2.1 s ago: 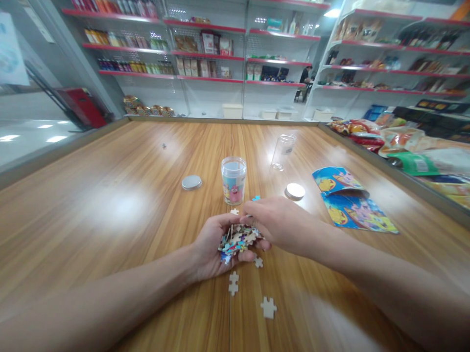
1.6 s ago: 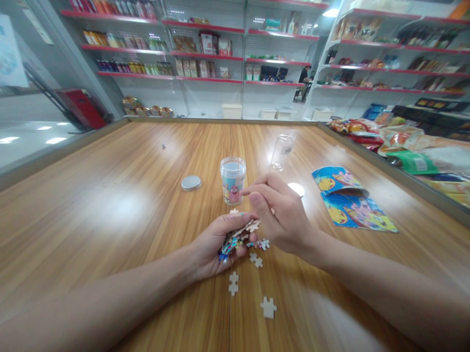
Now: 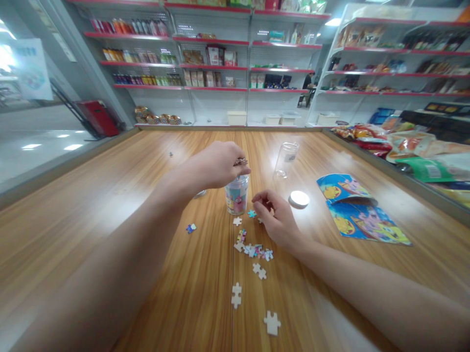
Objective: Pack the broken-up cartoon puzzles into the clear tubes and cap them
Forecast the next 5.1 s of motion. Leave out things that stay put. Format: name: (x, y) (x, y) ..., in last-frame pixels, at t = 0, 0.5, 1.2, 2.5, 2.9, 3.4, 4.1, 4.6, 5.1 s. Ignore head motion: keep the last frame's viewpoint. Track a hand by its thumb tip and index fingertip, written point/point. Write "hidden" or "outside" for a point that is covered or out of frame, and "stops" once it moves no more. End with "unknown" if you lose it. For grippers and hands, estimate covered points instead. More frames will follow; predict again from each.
handful of jigsaw pieces: (240, 162) (238, 161) (235, 162) (236, 164) (238, 162) (243, 170) (247, 152) hidden hidden
left hand: (248, 170)/(240, 175) (248, 171)/(238, 174) (247, 169)/(238, 174) (241, 175)/(243, 174) (244, 175)/(243, 172) (241, 173)/(241, 170) (264, 151)/(256, 162) (261, 156)/(254, 166) (259, 159)/(255, 166)
right hand: (256, 204)/(255, 205) (257, 203)/(255, 206) (257, 202)/(256, 205) (256, 204)/(255, 209) (256, 205)/(255, 209) (257, 205)/(255, 209) (258, 205)/(256, 209) (262, 202)/(259, 205) (255, 213)/(245, 203)

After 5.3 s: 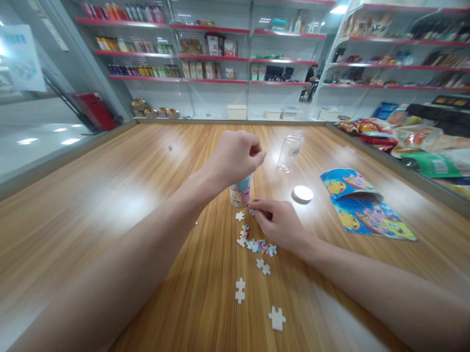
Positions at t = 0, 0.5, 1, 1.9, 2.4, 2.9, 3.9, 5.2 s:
small pile of jigsaw pieces: (256, 246) (252, 245) (251, 244) (242, 237) (247, 247) hidden hidden (236, 236)
left hand: (261, 153)/(260, 159) (247, 145)/(241, 157) (224, 336)/(227, 234) (241, 220)/(243, 209) (244, 223)/(245, 215) (238, 219)/(235, 208) (237, 222)/(239, 215) (242, 212)/(237, 232)
right hand: (258, 213)/(247, 208) (253, 228)/(237, 225) (273, 332)/(249, 228) (238, 241)/(243, 236) (243, 246)/(244, 239) (237, 256)/(244, 245) (245, 255)/(256, 260) (267, 252)/(269, 240)

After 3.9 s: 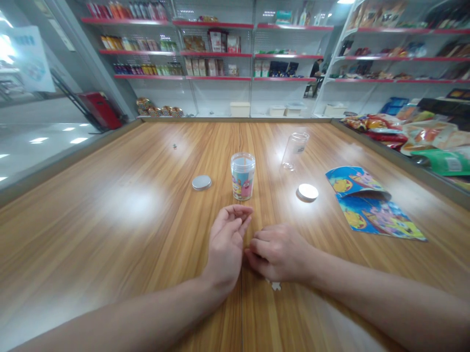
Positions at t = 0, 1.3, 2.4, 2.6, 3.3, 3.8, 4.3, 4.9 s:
left hand: (242, 219)/(243, 212) (247, 210)/(242, 229) (246, 211)/(248, 226) (254, 215)/(256, 235) (241, 204)/(238, 225) stops
right hand: (250, 252)/(261, 256) (271, 249)/(273, 237) (276, 238)/(280, 245) (260, 228)/(258, 230) (266, 256)/(270, 240) (258, 243)/(264, 235) (263, 231)/(271, 221) (261, 231)/(272, 225)

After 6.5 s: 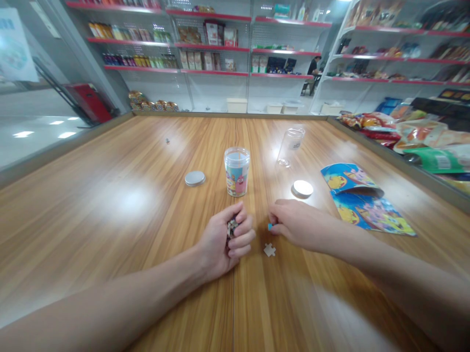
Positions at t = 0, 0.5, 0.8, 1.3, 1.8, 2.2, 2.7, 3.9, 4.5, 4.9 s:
clear tube with cartoon insert: (236, 172) (236, 172) (236, 172) (236, 172) (236, 172) (242, 183) (236, 197) (235, 202) (247, 180) (249, 176)
small pile of jigsaw pieces: (231, 229) (236, 229) (238, 229) (243, 230) (234, 180) (226, 137) (232, 157) (237, 185) hidden hidden
left hand: (242, 205)/(236, 224) (244, 232)/(240, 236) (247, 237)/(237, 237) (256, 208)/(249, 220) unknown
right hand: (275, 229)/(278, 225) (276, 254)/(270, 244) (274, 255)/(272, 246) (242, 234)/(257, 229) (248, 193)/(259, 180) (231, 203)/(237, 189) (229, 216)/(234, 201) (229, 223)/(234, 207) (238, 200)/(244, 190) (271, 196)/(277, 186)

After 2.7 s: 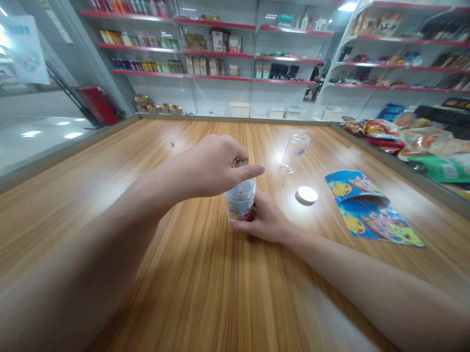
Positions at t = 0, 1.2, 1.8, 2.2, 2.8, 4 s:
clear tube with cartoon insert: (241, 202) (240, 208) (252, 186) (254, 181) (259, 192) (261, 195)
silver screw lid: (200, 183) (200, 183) (200, 183) (200, 183) hidden (263, 180)
small pile of jigsaw pieces: (239, 163) (243, 191) hidden hidden hidden hidden
left hand: (261, 170)/(230, 180) (268, 147)/(261, 169) (260, 168)/(260, 165) (264, 199)/(255, 183) (220, 184)/(219, 177) (268, 206)/(267, 178)
right hand: (234, 222)/(238, 206) (234, 229)/(239, 213) (242, 205)/(248, 195) (275, 201)/(281, 192) (273, 212)/(272, 182) (261, 217)/(264, 193)

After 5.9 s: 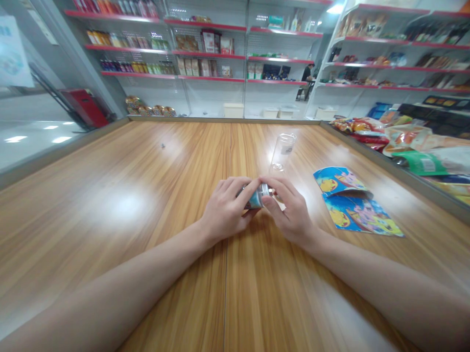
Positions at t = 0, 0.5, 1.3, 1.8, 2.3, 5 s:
clear tube with cartoon insert: (255, 198) (254, 197) (252, 197) (251, 198) (251, 199) (209, 160)
silver screw lid: (265, 194) (264, 194) (264, 193) (262, 195) (262, 196) (206, 141)
empty clear tube: (282, 153) (282, 153) (282, 153) (282, 153) (282, 153) (253, 200)
curled cartoon picture sheet: (340, 180) (340, 180) (340, 180) (340, 180) (340, 180) (325, 169)
left hand: (258, 205)/(261, 180) (250, 207)/(260, 183) (250, 205)/(260, 183) (249, 206)/(260, 184) (249, 206)/(260, 184) (263, 215)/(264, 200)
right hand: (267, 198)/(261, 179) (261, 202)/(260, 185) (261, 206)/(260, 185) (259, 207)/(259, 191) (259, 207)/(260, 187) (336, 170)/(328, 166)

